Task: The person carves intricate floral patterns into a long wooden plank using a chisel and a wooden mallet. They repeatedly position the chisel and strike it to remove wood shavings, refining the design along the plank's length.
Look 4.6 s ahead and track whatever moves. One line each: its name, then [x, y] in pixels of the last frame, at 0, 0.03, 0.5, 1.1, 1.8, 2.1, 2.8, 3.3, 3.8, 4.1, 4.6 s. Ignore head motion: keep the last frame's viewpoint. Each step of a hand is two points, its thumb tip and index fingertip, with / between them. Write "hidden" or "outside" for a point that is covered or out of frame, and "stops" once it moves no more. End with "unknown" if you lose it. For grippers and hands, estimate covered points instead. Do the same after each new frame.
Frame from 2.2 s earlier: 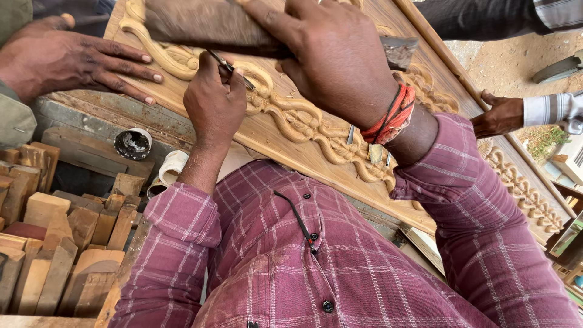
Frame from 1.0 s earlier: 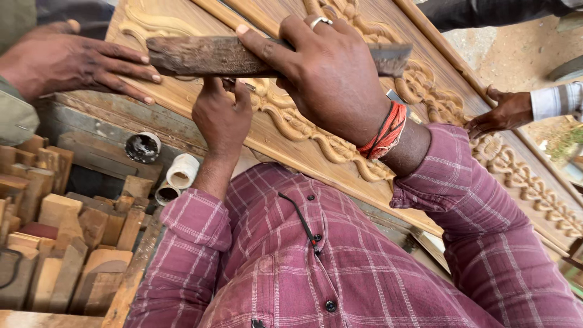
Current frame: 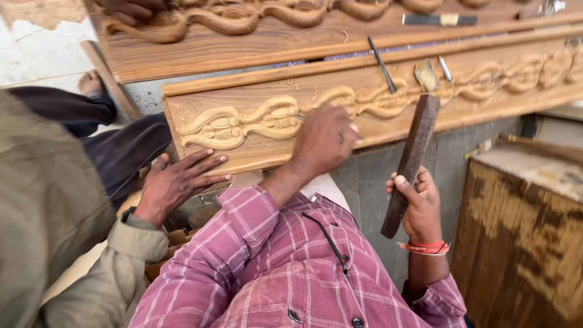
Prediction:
dark wooden mallet stick: [411, 164] [407, 169] [378, 174] [356, 163] [348, 167] [338, 166] [333, 167] [383, 162] [341, 173] [320, 178] [322, 187]
thin metal carving chisel: [328, 126] [326, 123] [312, 122] [305, 124] [300, 129] [297, 130] [260, 89] [229, 55] [244, 73] [304, 68] [317, 104]
left hand: [352, 128]/[349, 132] [348, 126]/[344, 130] [335, 118]/[328, 126] [326, 122]/[317, 133] [319, 130]/[307, 140] [315, 133]/[303, 141] [310, 135]/[300, 138] [223, 48]/[237, 63] [250, 69]/[252, 62] [301, 82]/[301, 78] [305, 106]/[313, 102]
right hand: [398, 177]/[403, 164] [394, 181]/[400, 168] [366, 195]/[374, 181] [322, 187]/[350, 175] [309, 188]/[333, 178] [307, 192]/[328, 181] [304, 188]/[335, 176] [351, 173]/[367, 166] [326, 184]/[334, 175] [304, 179]/[313, 174] [303, 191]/[319, 185]

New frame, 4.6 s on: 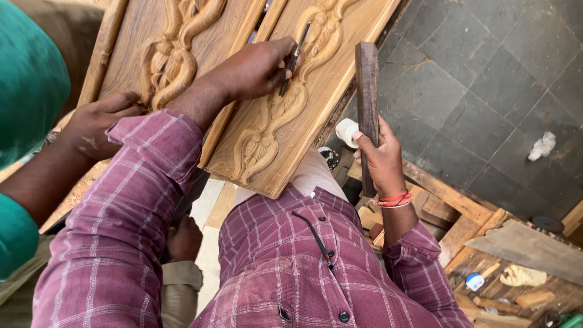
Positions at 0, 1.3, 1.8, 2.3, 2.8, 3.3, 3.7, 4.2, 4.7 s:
dark wooden mallet stick: [368, 117] [372, 69] [359, 60] [351, 31] [352, 36] stops
thin metal carving chisel: [294, 59] [284, 49] [247, 31] [214, 83] [217, 78] [216, 74] stops
short silver marker pen: outside outside outside outside outside [312, 52] [291, 111] [297, 100] [296, 99]
left hand: [287, 72]/[290, 61] [284, 60]/[285, 52] [254, 43]/[246, 34] [217, 81]/[212, 80] stops
right hand: [357, 134]/[366, 113] [356, 110]/[394, 62] [342, 107]/[378, 75] [348, 34]/[389, 9] outside outside [287, 113]/[285, 101] [291, 99]/[294, 93] [290, 98]/[292, 92]

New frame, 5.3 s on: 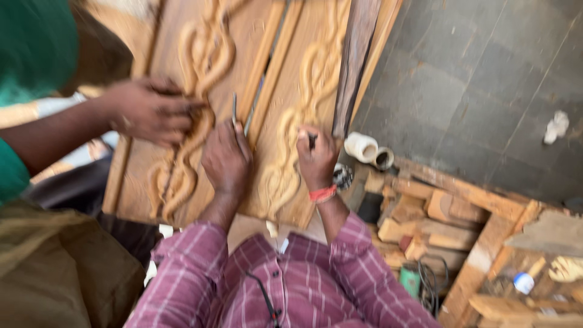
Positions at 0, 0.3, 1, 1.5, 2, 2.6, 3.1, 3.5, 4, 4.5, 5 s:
dark wooden mallet stick: [356, 59] [356, 59] [356, 59] [356, 59] [356, 50] [384, 73] [416, 148] [391, 131] [368, 94] [386, 101] [392, 111]
thin metal carving chisel: [234, 118] [234, 118] [234, 118] [234, 118] [234, 119] [277, 117] [306, 97] [306, 96] [310, 99] [316, 102] [319, 106]
short silver marker pen: [310, 138] [315, 135] [310, 135] [311, 134] [327, 50] [322, 63] [322, 63] [322, 63] hidden hidden hidden
left hand: [237, 126]/[234, 124] [238, 125]/[234, 125] [238, 124]/[234, 123] [239, 124]/[234, 123] [236, 129]/[233, 122] [285, 116]/[288, 101] [304, 111]/[303, 99] [302, 109]/[302, 96] [298, 110]/[300, 101] [307, 109]/[312, 101] [311, 117]/[313, 107]
right hand: [302, 132]/[302, 128] [308, 133]/[309, 128] [304, 134]/[303, 127] [310, 133]/[308, 126] [327, 68]/[322, 49] [374, 94]/[377, 75] [392, 177]/[394, 157] [371, 173]/[385, 152] [372, 127]/[395, 78] [372, 131]/[399, 92] [373, 138]/[411, 102]

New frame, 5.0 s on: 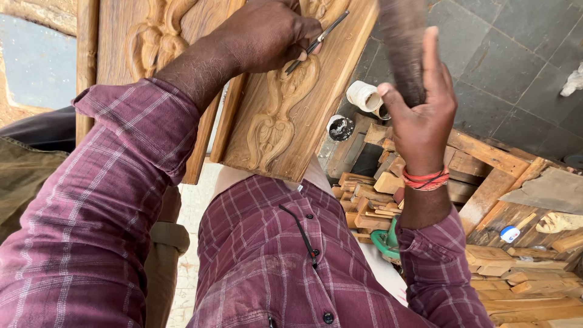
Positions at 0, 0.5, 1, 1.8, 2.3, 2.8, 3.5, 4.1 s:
dark wooden mallet stick: [404, 50] [374, 56] [375, 64] [363, 89] [405, 64] [392, 52] [399, 41] [386, 31]
thin metal carving chisel: [317, 43] [316, 52] [317, 63] [311, 74] [306, 24] [305, 31] [305, 32] [316, 32]
left hand: [307, 58]/[310, 45] [306, 59]/[317, 50] [305, 72]/[315, 65] [297, 79]/[309, 73] [292, 31]/[300, 18] [294, 41]/[298, 20] [293, 39]/[298, 21] [305, 42]/[311, 31]
right hand: [379, 84]/[429, 37] [373, 102]/[416, 57] [367, 111]/[415, 77] [351, 130]/[400, 103] [367, 114]/[423, 87] [362, 97]/[413, 63] [369, 75]/[422, 36] [378, 66]/[416, 12]

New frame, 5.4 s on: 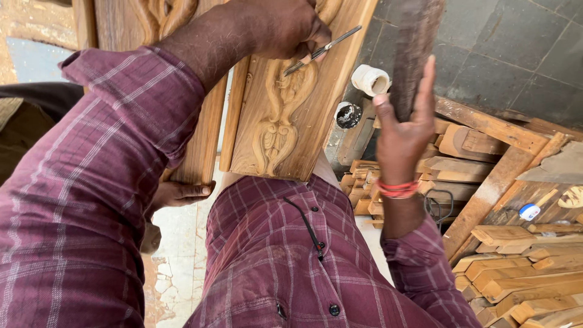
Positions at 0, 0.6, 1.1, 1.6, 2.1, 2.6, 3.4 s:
dark wooden mallet stick: [413, 56] [403, 72] [408, 95] [381, 90] [430, 40] outside outside
thin metal carving chisel: [322, 50] [323, 66] [324, 76] [325, 76] [302, 6] [283, 175] [378, 104]
left hand: [303, 57]/[320, 53] [309, 69]/[323, 62] [305, 77]/[318, 71] [310, 72]/[305, 68] [278, 32]/[282, 25] [294, 184]/[289, 171] [391, 102]/[376, 98]
right hand: [376, 100]/[429, 61] [365, 120]/[412, 86] [361, 130]/[414, 110] [353, 134]/[400, 107] [408, 65]/[433, 19] outside outside

